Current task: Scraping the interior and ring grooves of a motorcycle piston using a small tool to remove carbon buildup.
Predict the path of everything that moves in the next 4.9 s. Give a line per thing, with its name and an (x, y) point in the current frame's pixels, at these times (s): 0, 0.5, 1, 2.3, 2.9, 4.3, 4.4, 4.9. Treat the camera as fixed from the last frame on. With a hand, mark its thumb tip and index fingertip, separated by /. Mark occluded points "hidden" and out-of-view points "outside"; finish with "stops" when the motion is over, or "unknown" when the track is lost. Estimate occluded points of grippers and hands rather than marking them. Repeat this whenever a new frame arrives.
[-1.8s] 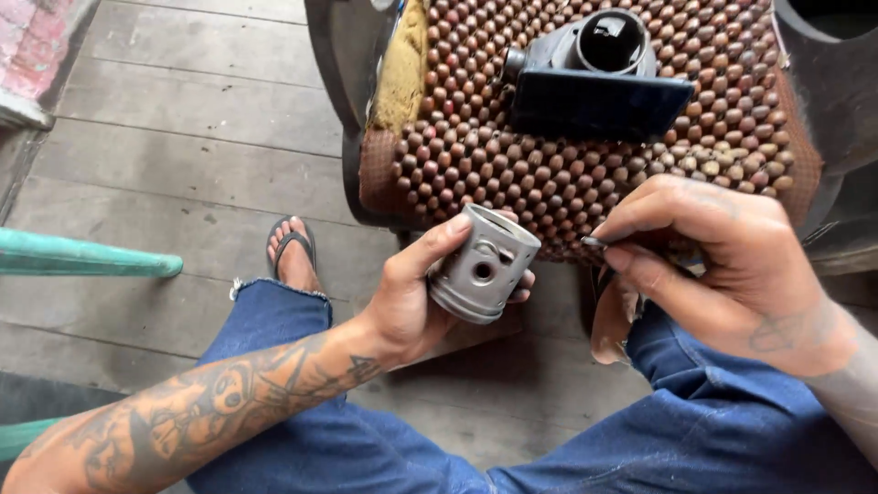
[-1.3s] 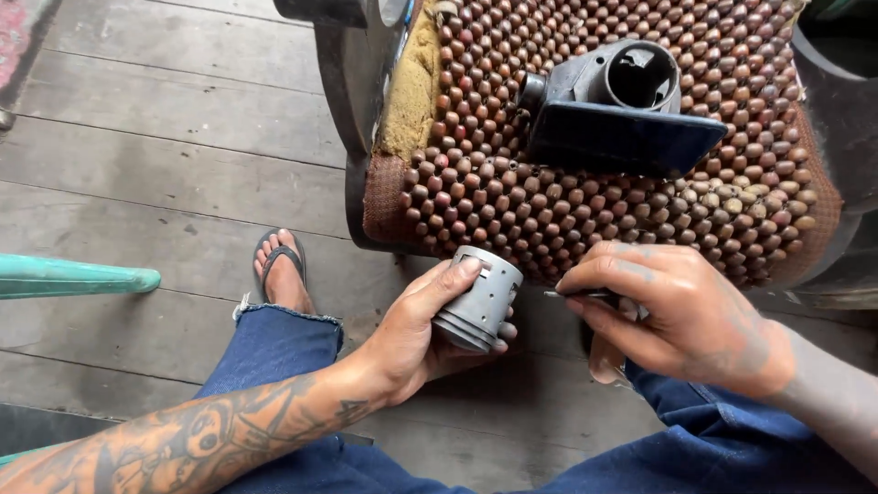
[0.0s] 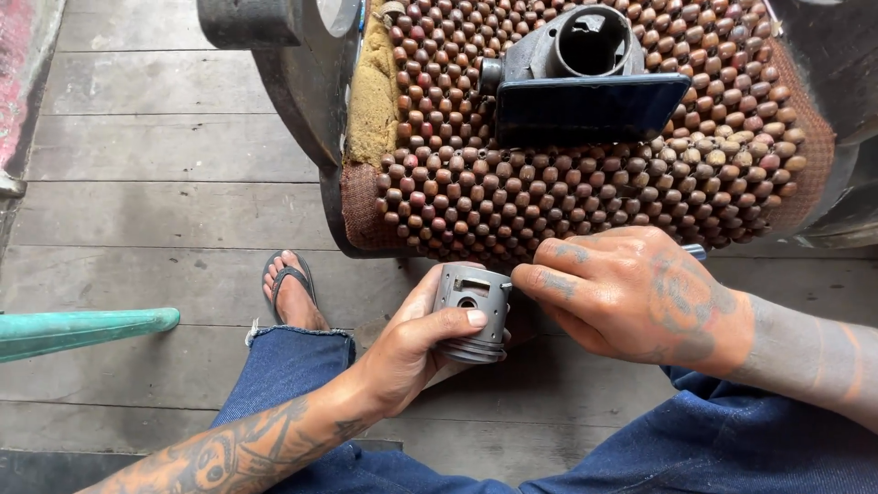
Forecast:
slim metal scraping tool: (691, 252) (697, 259) (673, 242) (681, 226) (734, 196) (712, 219) stops
left hand: (469, 318)/(487, 277) (473, 317)/(489, 283) (474, 314)/(488, 283) (474, 303)/(489, 269) (478, 308)/(505, 272) (478, 293)/(504, 271) stops
right hand: (547, 295)/(527, 275) (549, 301)/(521, 276) (541, 275)/(522, 272) (538, 271)/(527, 262) (589, 290)/(559, 264) (567, 273)/(547, 257) (568, 265)/(549, 254) (563, 276)/(546, 262)

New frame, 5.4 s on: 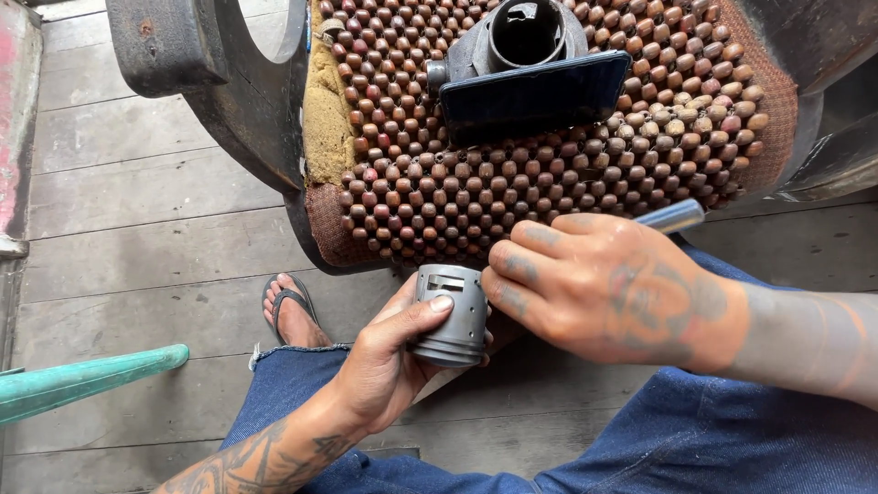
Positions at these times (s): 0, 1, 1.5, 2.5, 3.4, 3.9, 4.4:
gray metal piston: (450, 316) (445, 312) (442, 306) (439, 308) (429, 302) (429, 308) (433, 313)
slim metal scraping tool: (658, 220) (633, 220) (642, 233) (622, 248) (629, 223) (611, 238) (511, 315)
left hand: (441, 303)/(468, 276) (430, 297)/(463, 267) (423, 290)/(458, 257) (426, 293)/(458, 269) (403, 301)/(440, 253) (410, 311)/(436, 261) (409, 319)/(435, 256)
right hand: (515, 290)/(497, 273) (501, 307)/(479, 293) (494, 303)/(481, 293) (492, 305)/(470, 290) (512, 317)/(486, 298) (498, 323)/(463, 302) (486, 333)/(467, 325)

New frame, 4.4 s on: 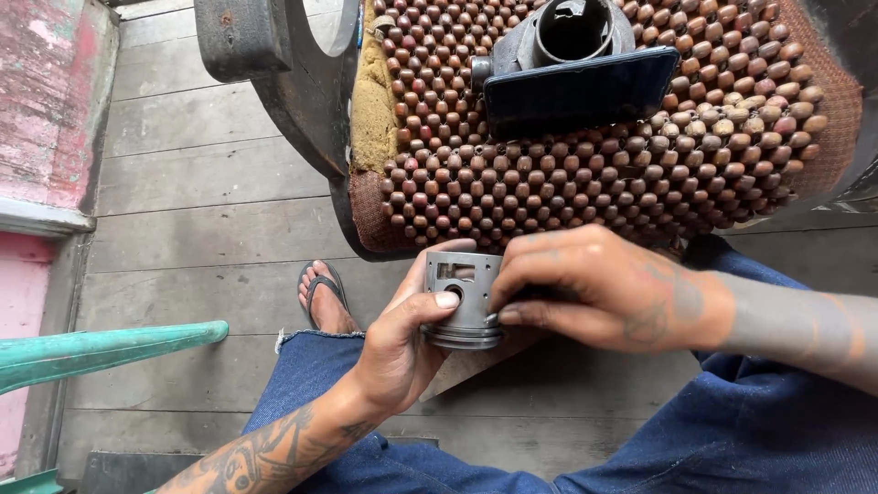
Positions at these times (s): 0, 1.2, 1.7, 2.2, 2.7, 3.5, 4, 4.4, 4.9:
gray metal piston: (464, 299) (454, 286) (457, 293) (447, 277) (456, 287) (456, 289) (457, 294) stops
slim metal scraping tool: (542, 302) (656, 264) (632, 214) (658, 265) (623, 211) (562, 288) (668, 215) (667, 235) (636, 220)
left hand: (441, 302)/(468, 246) (439, 291)/(457, 237) (437, 293)/(465, 243) (435, 282)/(448, 240) (434, 285)/(464, 236) (430, 284)/(479, 236) (432, 288)/(478, 238) (442, 294)/(477, 242) (423, 296)/(481, 239)
right hand: (516, 318)/(498, 309) (519, 310)/(497, 289) (519, 310)/(498, 289) (514, 296)/(496, 278) (515, 308)/(497, 288) (532, 309)/(513, 298) (521, 294)/(503, 277) (521, 303)/(508, 289) (528, 296)/(500, 288)

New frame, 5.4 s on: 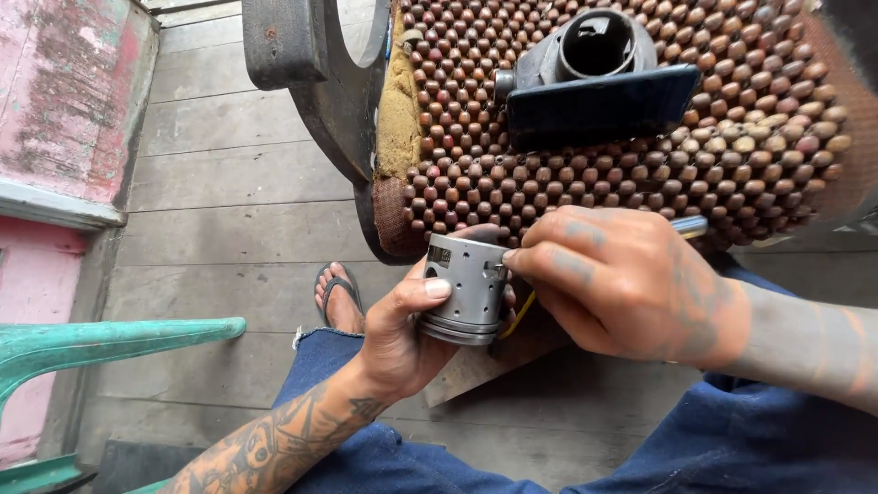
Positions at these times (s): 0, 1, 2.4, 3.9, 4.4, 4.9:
gray metal piston: (464, 290) (422, 422) (488, 382) (493, 395) stops
slim metal scraping tool: (682, 228) hidden (566, 368) (509, 403) (509, 407) (515, 411)
left hand: (437, 288)/(488, 229) (369, 300)/(327, 289) (481, 371)/(500, 361) (481, 386)/(492, 365) (486, 395)/(493, 371) (498, 396)/(494, 372)
right hand: (540, 279)/(515, 259) (593, 400)/(595, 404) (574, 386)/(565, 384) (534, 434)/(515, 406) (536, 437)/(516, 410) (540, 445)/(520, 417)

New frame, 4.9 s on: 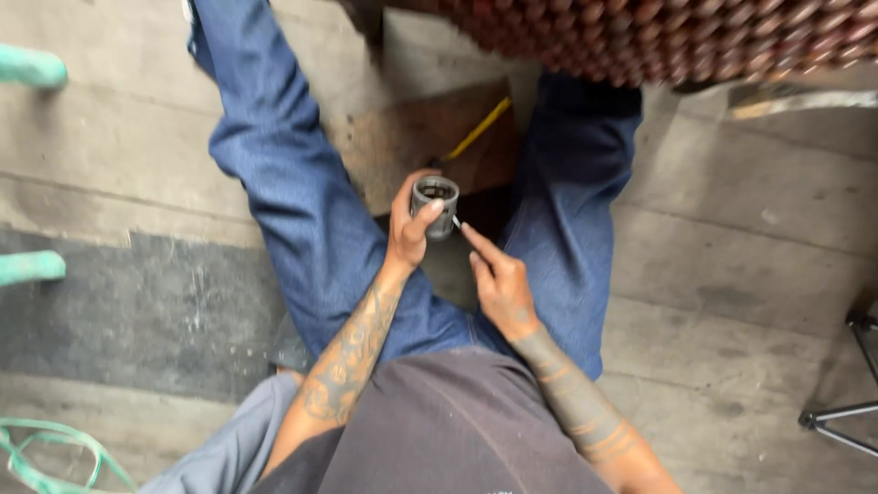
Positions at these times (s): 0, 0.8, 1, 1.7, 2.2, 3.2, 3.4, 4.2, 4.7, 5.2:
gray metal piston: (435, 206) (426, 211) (425, 212) (423, 220) (425, 220) (424, 223) (423, 233) (433, 262) (436, 266) (439, 277)
slim metal scraping tool: (458, 224) (453, 229) (453, 231) (449, 243) (451, 244) (549, 230) (542, 244) (475, 269) (477, 266) (484, 296)
left hand: (443, 205)/(442, 174) (448, 213)/(431, 182) (446, 216)/(432, 185) (445, 229)/(430, 194) (446, 229)/(434, 194) (406, 202)/(439, 176) (392, 205)/(444, 179) (421, 247)/(444, 203) (434, 267)/(445, 208) (459, 317)/(447, 226)
right hand: (478, 264)/(463, 232) (473, 250)/(460, 234) (473, 252)/(460, 236) (476, 262)/(458, 249) (475, 263)/(459, 252) (550, 227)/(544, 205) (546, 241)/(539, 220) (527, 289)/(481, 263) (537, 297)/(489, 259) (535, 333)/(490, 299)

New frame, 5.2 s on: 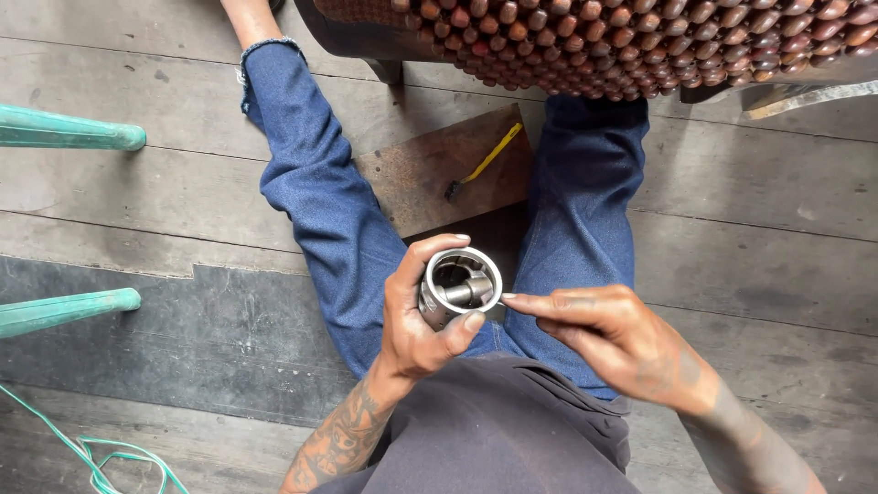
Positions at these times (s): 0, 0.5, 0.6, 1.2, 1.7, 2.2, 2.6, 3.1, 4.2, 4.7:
gray metal piston: (460, 287) (467, 285) (469, 286) (478, 294) (482, 284) (485, 289) (482, 295) (469, 289) stops
slim metal scraping tool: (505, 302) (552, 309) (553, 310) (537, 332) (566, 311) (545, 315) (663, 266) (526, 324) (567, 319) (527, 315)
left hand: (480, 321)/(464, 241) (495, 315)/(466, 239) (501, 315)/(468, 240) (508, 338)/(486, 249) (504, 314)/(483, 242) (507, 318)/(498, 244) (461, 278)/(503, 241) (451, 276)/(479, 230) (478, 291)/(471, 232) (491, 309)/(470, 237)
right hand: (556, 334)/(510, 304) (560, 307)/(528, 296) (567, 312)/(527, 292) (555, 336)/(525, 312) (570, 317)/(542, 297) (563, 323)/(538, 297) (674, 272)/(668, 238) (558, 335)/(538, 318) (568, 311)/(545, 310) (577, 338)/(541, 307)

